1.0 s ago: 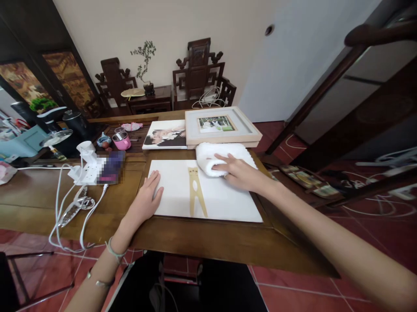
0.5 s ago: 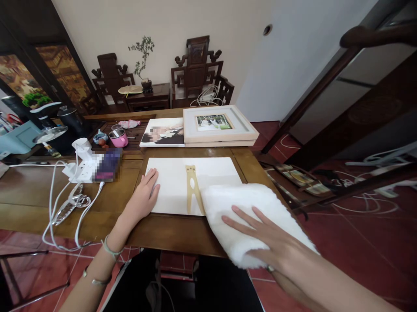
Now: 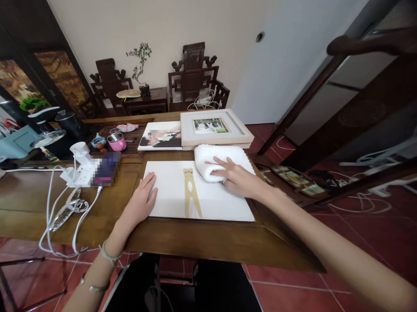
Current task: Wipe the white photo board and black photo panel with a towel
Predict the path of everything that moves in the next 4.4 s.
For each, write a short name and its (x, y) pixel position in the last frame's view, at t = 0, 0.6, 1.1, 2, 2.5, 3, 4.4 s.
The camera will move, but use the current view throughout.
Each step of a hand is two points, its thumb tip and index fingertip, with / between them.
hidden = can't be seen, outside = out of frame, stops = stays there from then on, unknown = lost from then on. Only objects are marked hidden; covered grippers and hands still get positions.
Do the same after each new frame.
white fluffy towel: (223, 163) (232, 194) (225, 178) (207, 166) (213, 212) (198, 168) (190, 208)
right hand: (232, 181)/(209, 180) (249, 218)/(220, 218) (234, 203)/(210, 202) (206, 183)/(186, 177) (233, 241)/(204, 245) (196, 187)/(179, 182) (194, 237)/(171, 234)

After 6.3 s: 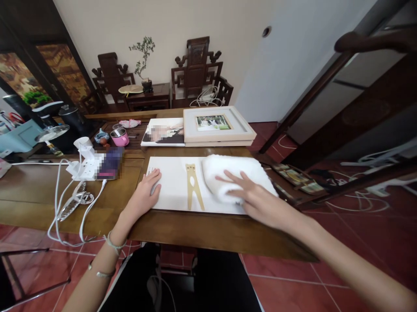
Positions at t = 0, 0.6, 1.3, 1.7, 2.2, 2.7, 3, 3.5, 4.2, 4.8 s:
white fluffy towel: (236, 178) (219, 156) (228, 179) (225, 169) (233, 184) (230, 176) (243, 210) (219, 158) (228, 183) (222, 199)
right hand: (248, 202)/(221, 200) (225, 171)/(204, 170) (244, 201)/(215, 200) (239, 189)/(214, 189) (252, 208)/(224, 208) (244, 200)/(218, 198) (264, 244)/(231, 242) (228, 173)/(208, 173) (240, 205)/(212, 201) (231, 228)/(202, 225)

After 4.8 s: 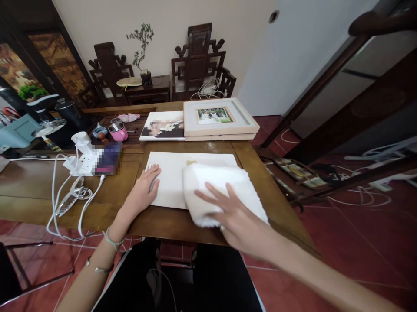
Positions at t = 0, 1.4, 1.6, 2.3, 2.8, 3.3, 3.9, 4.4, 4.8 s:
white fluffy towel: (222, 194) (198, 161) (196, 159) (188, 160) (194, 209) (174, 173) (184, 155) (207, 149) (240, 198)
left hand: (158, 181)/(163, 171) (160, 180)/(164, 170) (160, 180)/(164, 169) (156, 179)/(161, 167) (156, 178)/(162, 167) (145, 169)/(147, 154) (158, 178)/(162, 168) stops
right hand: (230, 223)/(201, 220) (199, 181)/(178, 176) (197, 178)/(177, 173) (186, 177)/(168, 173) (183, 241)/(171, 238) (166, 192)/(157, 189) (181, 168)/(165, 167) (204, 162)/(187, 159) (257, 228)/(234, 231)

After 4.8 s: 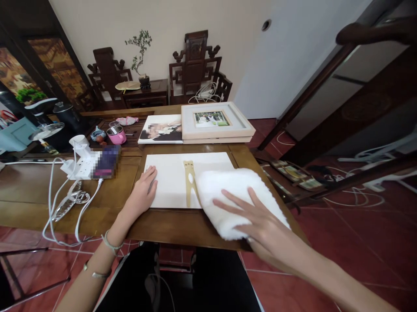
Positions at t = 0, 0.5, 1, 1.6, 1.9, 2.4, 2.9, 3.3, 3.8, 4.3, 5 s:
white fluffy towel: (238, 201) (216, 153) (244, 213) (222, 159) (244, 212) (206, 154) (212, 208) (200, 158) (196, 209) (185, 165) (186, 164)
right hand: (255, 231)/(233, 234) (223, 167)/(203, 166) (264, 245)/(235, 247) (226, 177)/(205, 174) (264, 246)/(230, 244) (203, 167)/(186, 162) (221, 237)/(191, 235) (199, 173)/(180, 168) (192, 238)/(176, 233) (174, 182)/(163, 176) (174, 183)/(164, 177)

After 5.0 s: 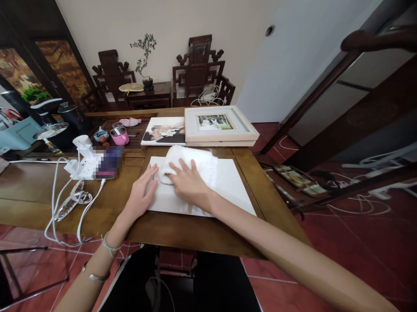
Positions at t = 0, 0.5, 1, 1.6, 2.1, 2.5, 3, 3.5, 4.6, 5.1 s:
white fluffy towel: (189, 166) (195, 186) (174, 159) (250, 223) (224, 160) (252, 229) (223, 159) (251, 226) (204, 187) (194, 178)
left hand: (155, 180)/(159, 168) (159, 184)/(162, 171) (160, 185)/(165, 175) (161, 185)/(164, 175) (161, 185)/(163, 175) (161, 185)/(163, 175) (161, 185)/(163, 175) (160, 185)/(163, 174) stops
right hand: (177, 185)/(166, 179) (195, 210)/(178, 205) (168, 168)/(158, 171) (261, 254)/(237, 260) (231, 177)/(210, 174) (274, 261)/(241, 262) (221, 174)/(204, 168) (271, 261)/(235, 256) (206, 215)/(183, 208) (190, 204)/(172, 196)

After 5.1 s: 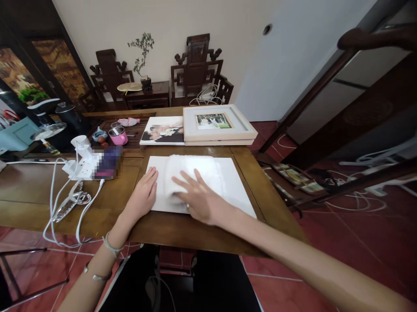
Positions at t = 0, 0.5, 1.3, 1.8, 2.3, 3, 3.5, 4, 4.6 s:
white fluffy towel: (193, 178) (188, 174) (190, 196) (180, 200) (174, 160) (234, 183) (223, 164) (239, 208) (221, 157)
left hand: (157, 183)/(161, 172) (156, 183)/(160, 172) (156, 183)/(160, 171) (146, 174)/(150, 163) (158, 184)/(163, 173) stops
right hand: (190, 203)/(171, 196) (181, 194)/(164, 187) (187, 223)/(169, 216) (168, 231)/(156, 223) (168, 170)/(156, 169) (241, 210)/(216, 206) (229, 182)/(208, 180) (255, 242)/(229, 243) (219, 172)/(203, 167)

